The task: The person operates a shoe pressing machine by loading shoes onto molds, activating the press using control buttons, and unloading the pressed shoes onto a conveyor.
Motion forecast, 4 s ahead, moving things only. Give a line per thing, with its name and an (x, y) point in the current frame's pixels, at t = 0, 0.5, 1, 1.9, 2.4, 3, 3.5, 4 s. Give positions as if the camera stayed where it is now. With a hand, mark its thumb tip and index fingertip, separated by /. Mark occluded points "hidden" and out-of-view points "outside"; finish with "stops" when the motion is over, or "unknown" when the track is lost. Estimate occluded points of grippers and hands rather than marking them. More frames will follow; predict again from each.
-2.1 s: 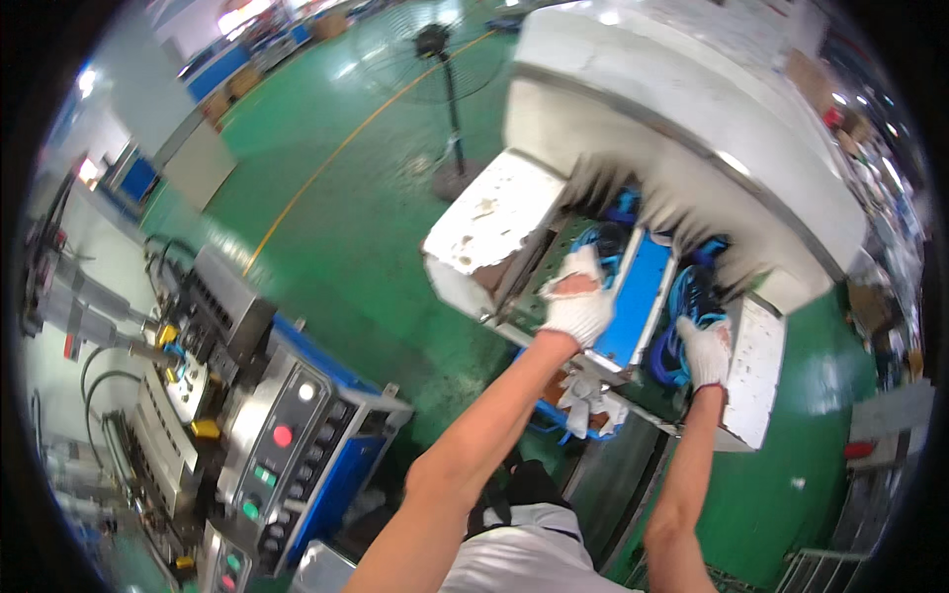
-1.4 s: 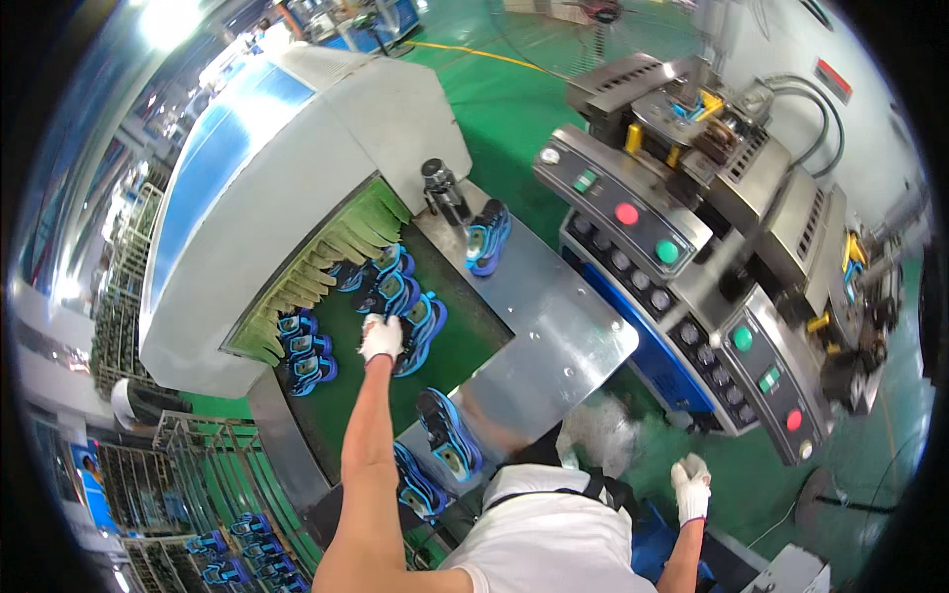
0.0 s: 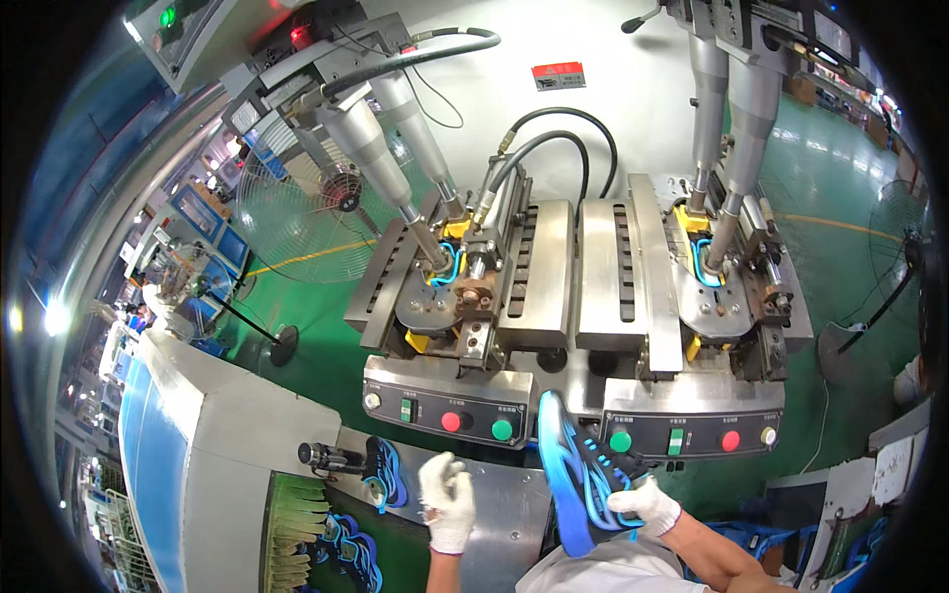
black and blue sneaker: (583, 474) (581, 455) (576, 444) (607, 435) (479, 301) (536, 270) (448, 282) (448, 282)
black and blue sneaker: (445, 262) (445, 262) (445, 262) (457, 280) (450, 546) outside outside outside
left hand: (463, 477)/(449, 457) (476, 488)/(461, 469) (450, 402)/(434, 376) (459, 295)/(421, 279) (484, 574)/(451, 575) outside outside outside
right hand: (605, 504)/(593, 466) (625, 484)/(609, 458) (617, 490)/(608, 445) (635, 510)/(640, 483) (505, 291)/(510, 284) (524, 243)/(526, 240) (620, 395)/(600, 352) (700, 462)/(690, 418)

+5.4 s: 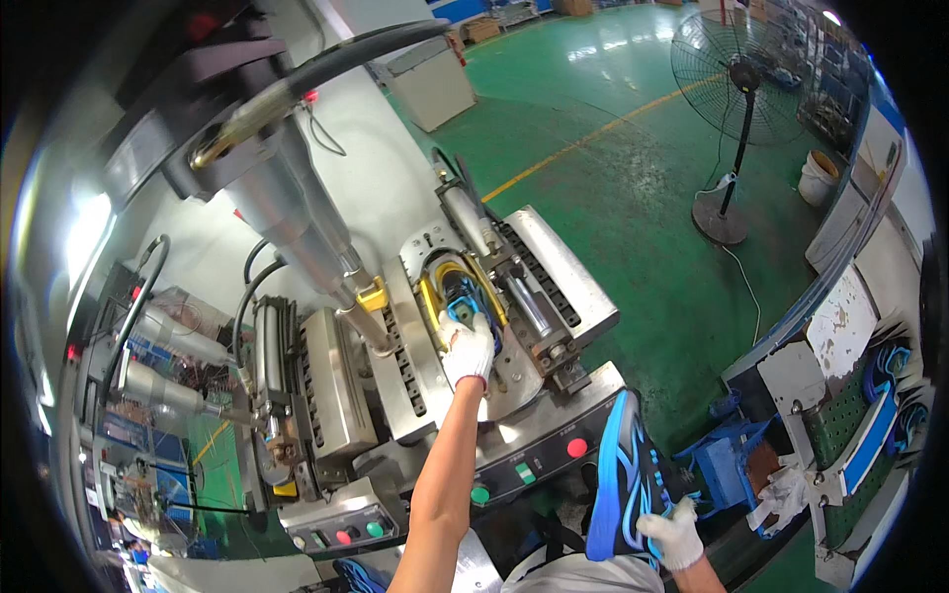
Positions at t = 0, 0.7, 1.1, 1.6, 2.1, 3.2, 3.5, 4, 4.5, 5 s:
black and blue sneaker: outside outside outside outside outside (832, 439) (851, 348) hidden hidden hidden
black and blue sneaker: (463, 301) (474, 504) outside outside (556, 524) (824, 475) (851, 425) hidden hidden hidden
black and blue sneaker: (630, 482) (479, 343) (516, 298) (516, 326) stops
left hand: (478, 318)/(442, 315) (466, 548)/(447, 526) outside (578, 582)/outside (606, 549)/(615, 554) (754, 454)/(752, 395) (816, 377)/(807, 334) (545, 541)/(538, 541) outside outside
right hand: (638, 518)/(650, 501) (501, 329)/(512, 314) (511, 296)/(519, 283) (576, 429)/(532, 396) (615, 527)/(594, 520) (796, 504)/(811, 496) (848, 431)/(869, 436) (691, 444)/(686, 415) (707, 434)/(700, 407) (580, 584)/(544, 569)

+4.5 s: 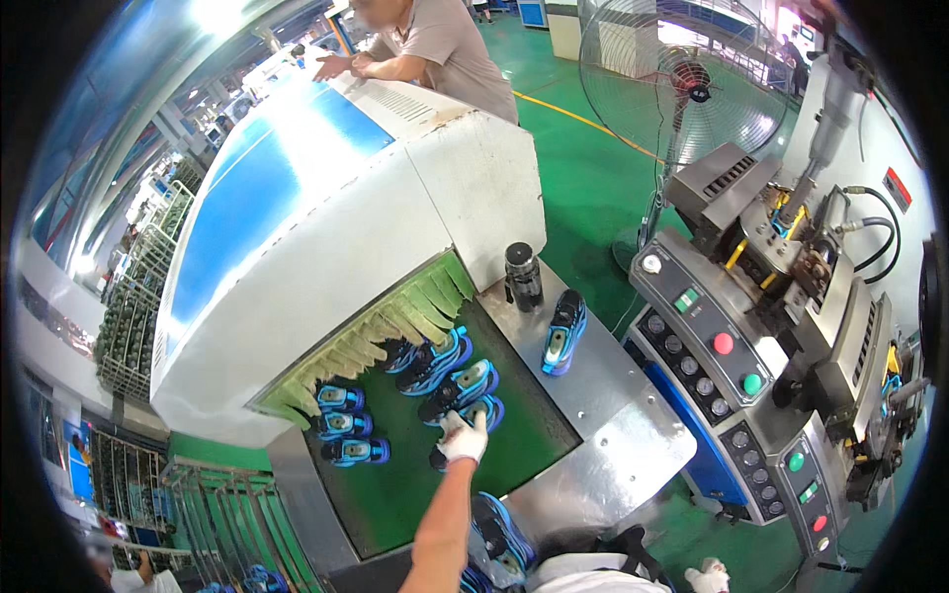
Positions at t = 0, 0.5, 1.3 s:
black and blue sneaker: (470, 427) (536, 457) (786, 423)
left hand: (458, 417)/(430, 419) (540, 458)/(539, 444) (657, 292)/(655, 255)
right hand: (683, 569)/(701, 557) (563, 491)/(573, 450) (717, 504)/(707, 462)

